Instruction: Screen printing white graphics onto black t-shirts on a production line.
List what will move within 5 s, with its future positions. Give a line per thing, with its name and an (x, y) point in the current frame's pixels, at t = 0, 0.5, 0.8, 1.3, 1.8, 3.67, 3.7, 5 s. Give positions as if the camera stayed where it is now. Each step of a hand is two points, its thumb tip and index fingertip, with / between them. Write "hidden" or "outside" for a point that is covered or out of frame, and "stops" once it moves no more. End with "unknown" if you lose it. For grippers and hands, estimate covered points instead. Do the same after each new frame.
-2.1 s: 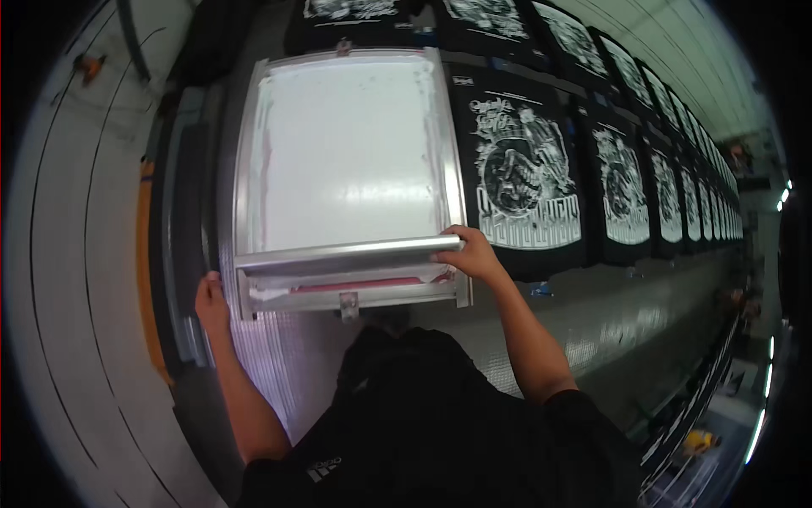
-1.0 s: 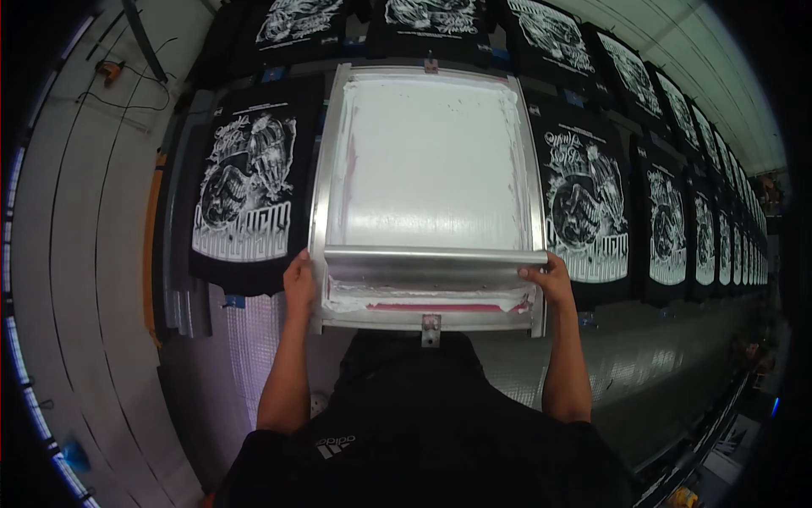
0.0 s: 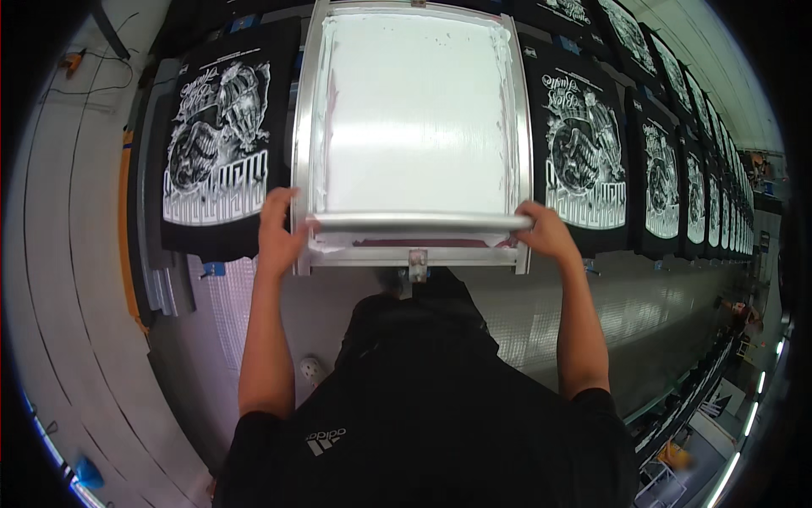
metal-handled squeegee: (419, 225) (419, 99) (408, 40) (419, 229) (419, 264) (409, 52) (410, 43) (415, 79)
left hand: (314, 215)/(296, 188) (333, 103)/(330, 92) (331, 49)/(334, 34) (321, 248)/(321, 225) (332, 281)/(337, 261) (332, 64)/(335, 49) (334, 49)/(335, 36) (332, 84)/(340, 68)
right hand: (517, 235)/(520, 222) (519, 114)/(509, 105) (483, 50)/(479, 43) (521, 232)/(516, 216) (502, 275)/(495, 256) (492, 74)/(482, 58) (489, 59)/(481, 46) (498, 99)/(489, 83)

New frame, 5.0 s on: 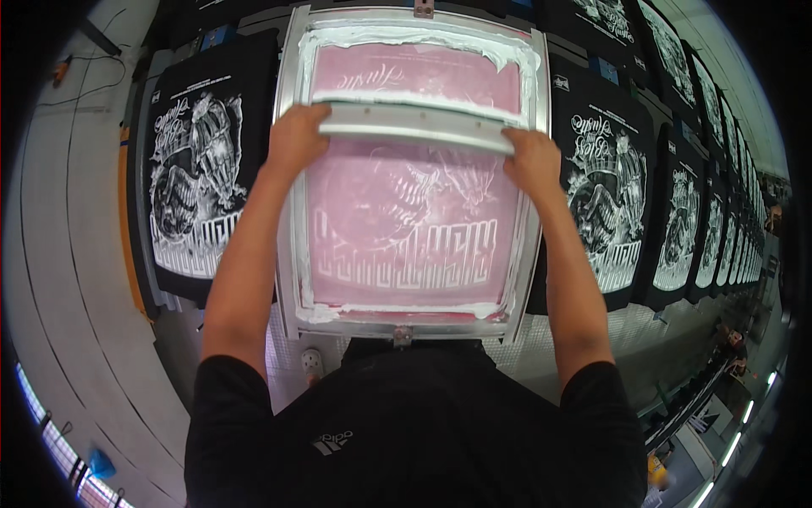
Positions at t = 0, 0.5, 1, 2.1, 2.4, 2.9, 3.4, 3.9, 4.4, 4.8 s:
aluminium screen printing frame: (412, 174) (412, 174) (408, 171) (407, 163) (403, 177) (445, 184) (589, 206) (582, 209) (583, 208) (589, 207)
metal-handled squeegee: (416, 127) (406, 15) (382, 19) (403, 324) (406, 298) (455, 303) (591, 298) (585, 274) (582, 286) (605, 305)
left hand: (319, 131)/(327, 110) (317, 34)/(298, 7) (404, 353)/(397, 363) (407, 332)/(399, 337) (287, 321)/(288, 318) (302, 285)/(304, 275) (491, 281)/(482, 268) (502, 265)/(486, 252) (500, 274)/(486, 263) (562, 310)/(566, 302)
right hand: (514, 154)/(506, 134) (527, 32)/(508, 15) (462, 23)/(448, 9) (468, 336)/(462, 317) (509, 321)/(510, 302) (549, 314)/(556, 299) (642, 310)/(646, 298) (639, 290)/(642, 279) (632, 299)/(637, 289) (642, 306)/(639, 295)

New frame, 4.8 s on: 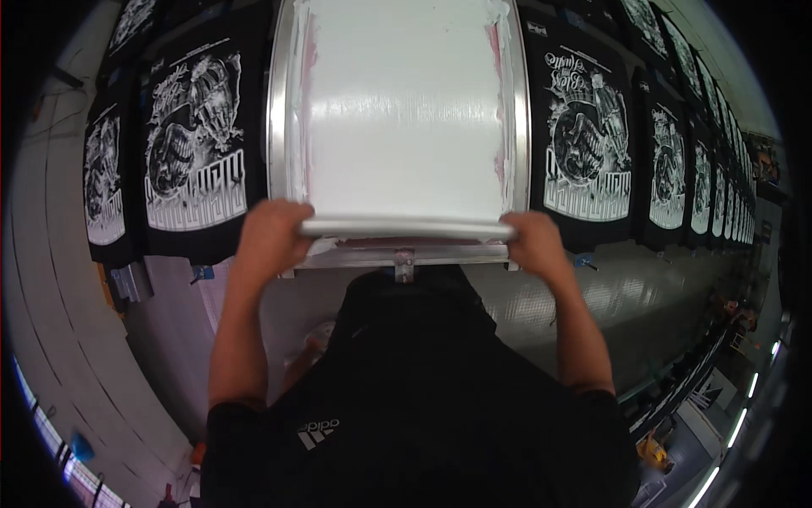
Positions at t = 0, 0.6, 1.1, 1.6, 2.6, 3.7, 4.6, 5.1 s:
metal-handled squeegee: (407, 230) (397, 45) (408, 258) (409, 216) (413, 254) (395, 41) (404, 89) outside
left hand: (307, 232)/(305, 219) (315, 61)/(319, 42) (313, 275)/(314, 256) (319, 236)/(322, 213) (318, 269)/(322, 253) (309, 52)/(302, 43) (313, 107)/(321, 87) outside
right hand: (516, 240)/(506, 224) (481, 60)/(476, 47) (508, 262)/(501, 244) (501, 237)/(493, 211) (506, 258)/(495, 239) (501, 63)/(488, 50) (498, 113)/(487, 92) outside

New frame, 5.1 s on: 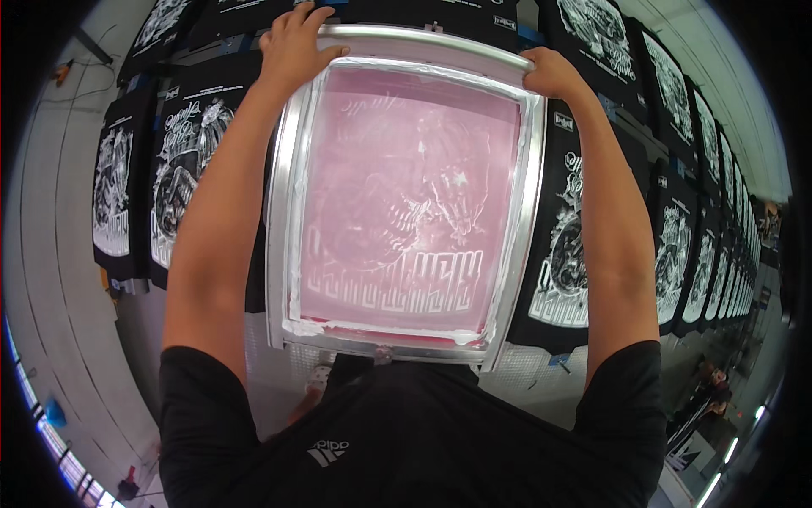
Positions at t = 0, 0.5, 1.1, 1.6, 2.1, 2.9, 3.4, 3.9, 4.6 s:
aluminium screen printing frame: (407, 197) (408, 196) (414, 199) (405, 186) (410, 199) (575, 248) (567, 246) (572, 241) (572, 241)
metal-handled squeegee: (425, 48) (400, 42) (401, 282) (383, 342) (400, 296) (578, 326) (571, 311) (561, 344) (612, 169)
left hand: (339, 53)/(332, 24) (385, 373)/(376, 380) (394, 360)/(392, 364) (384, 363)/(373, 361) (272, 273)/(266, 260) (496, 323)/(483, 307) (488, 300)/(472, 286) (545, 353)/(548, 332) (563, 154)/(570, 138)
right hand: (530, 77)/(516, 58) (484, 58)/(471, 43) (455, 296)/(440, 277) (453, 360)/(451, 342) (499, 321)/(504, 305) (631, 340)/(634, 326) (626, 327)/(629, 315) (620, 353)/(623, 343) (647, 189)/(647, 182)

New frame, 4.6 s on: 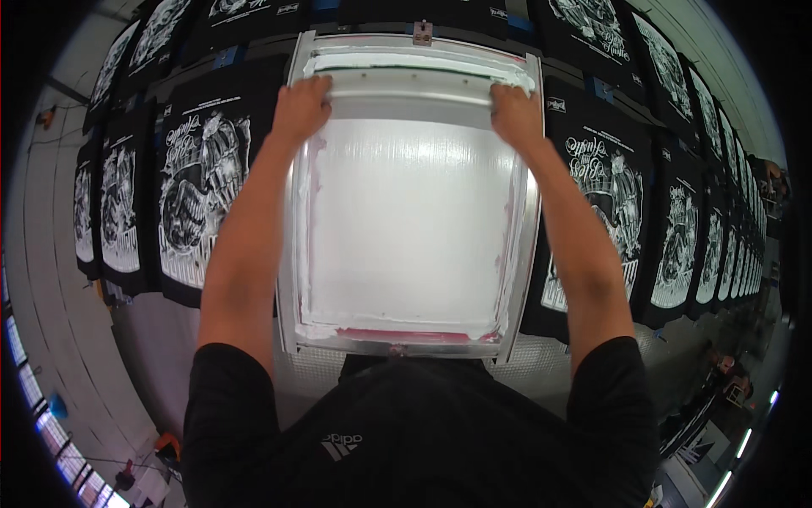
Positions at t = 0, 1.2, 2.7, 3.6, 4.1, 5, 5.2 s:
metal-handled squeegee: (411, 94) (408, 248) (410, 207) (400, 340) (410, 185) (399, 38) (384, 39)
left hand: (324, 103)/(328, 84) (322, 256)/(325, 238) (319, 216)/(324, 199) (316, 345)/(321, 333) (317, 195)/(323, 175) (391, 366)/(381, 370) (403, 367)/(396, 375)
right hand: (501, 105)/(497, 96) (497, 270)/(492, 247) (504, 227)/(495, 204) (488, 353)/(481, 334) (504, 209)/(494, 188) (496, 56)/(483, 44) (469, 49)/(452, 33)

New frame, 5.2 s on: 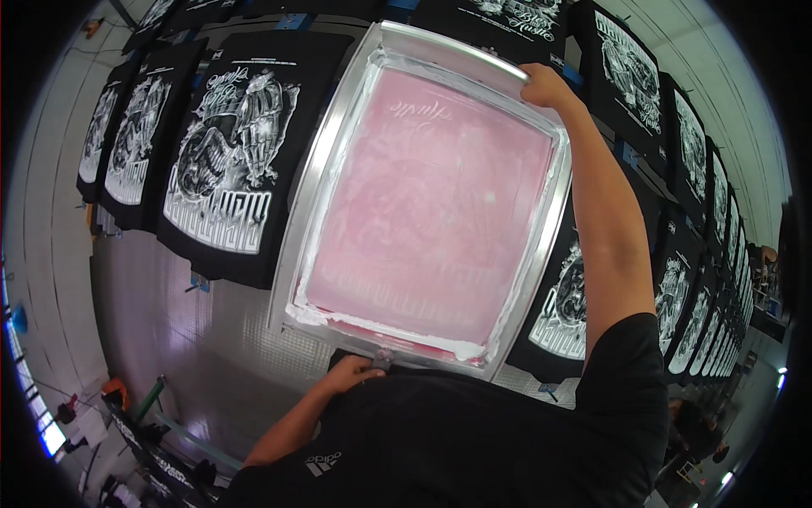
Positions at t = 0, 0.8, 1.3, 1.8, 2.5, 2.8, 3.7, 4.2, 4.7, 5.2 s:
aluminium screen printing frame: (430, 203) (429, 202) (428, 200) (447, 215) (581, 278) stops
metal-handled squeegee: (454, 56) (380, 346) (396, 330) (426, 325) (572, 358) (574, 340) (560, 375) (630, 239) (600, 313) (561, 385)
left hand: (382, 372)/(372, 378) (381, 358)/(379, 358) (290, 321)/(288, 322) (279, 259)/(284, 246) (496, 333)/(482, 319) (500, 315)/(485, 301) (529, 384)/(538, 368) (587, 211)/(592, 196) (550, 306)/(560, 291) (505, 389)/(518, 377)
right hand: (529, 90)/(517, 70) (433, 369)/(428, 361) (479, 359)/(485, 345) (505, 360)/(512, 346) (618, 379)/(623, 368) (622, 363)/(626, 353) (605, 391)/(607, 381) (664, 263)/(663, 253) (634, 332)/(636, 320) (599, 395)/(599, 384)

